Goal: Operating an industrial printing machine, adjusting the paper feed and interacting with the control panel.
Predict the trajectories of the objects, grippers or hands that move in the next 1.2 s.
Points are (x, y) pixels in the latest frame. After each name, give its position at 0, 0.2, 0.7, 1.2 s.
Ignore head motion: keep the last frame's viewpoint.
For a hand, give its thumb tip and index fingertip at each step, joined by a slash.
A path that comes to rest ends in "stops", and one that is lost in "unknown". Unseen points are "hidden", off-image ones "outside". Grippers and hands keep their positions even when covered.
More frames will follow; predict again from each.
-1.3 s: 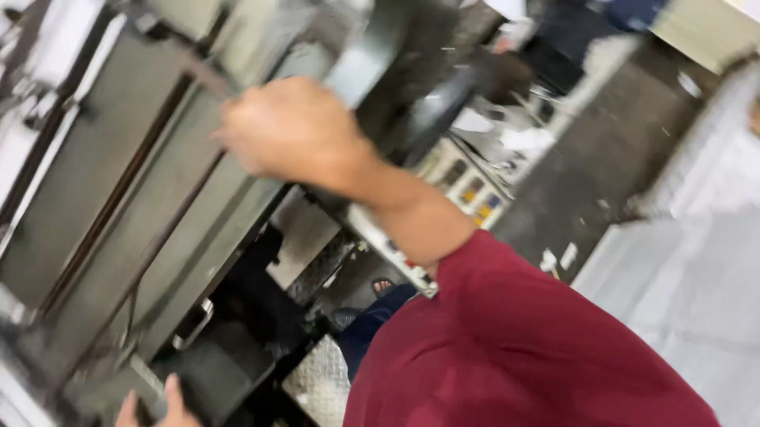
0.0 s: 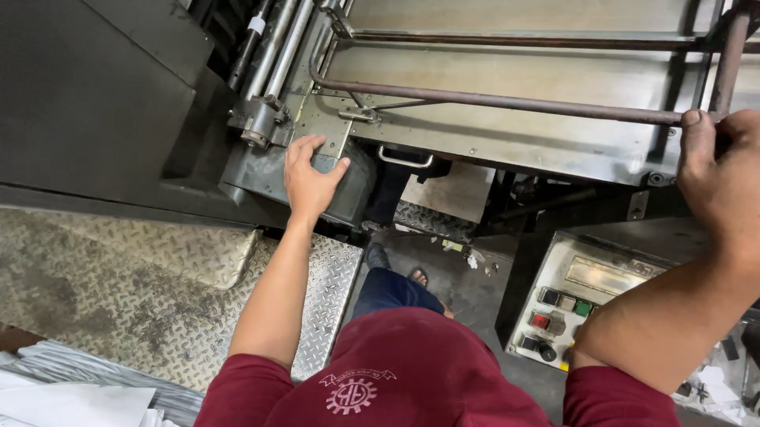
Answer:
right hand: (701, 130)/(709, 146) (700, 128)/(710, 150) (704, 111)/(717, 135) (708, 105)/(722, 133)

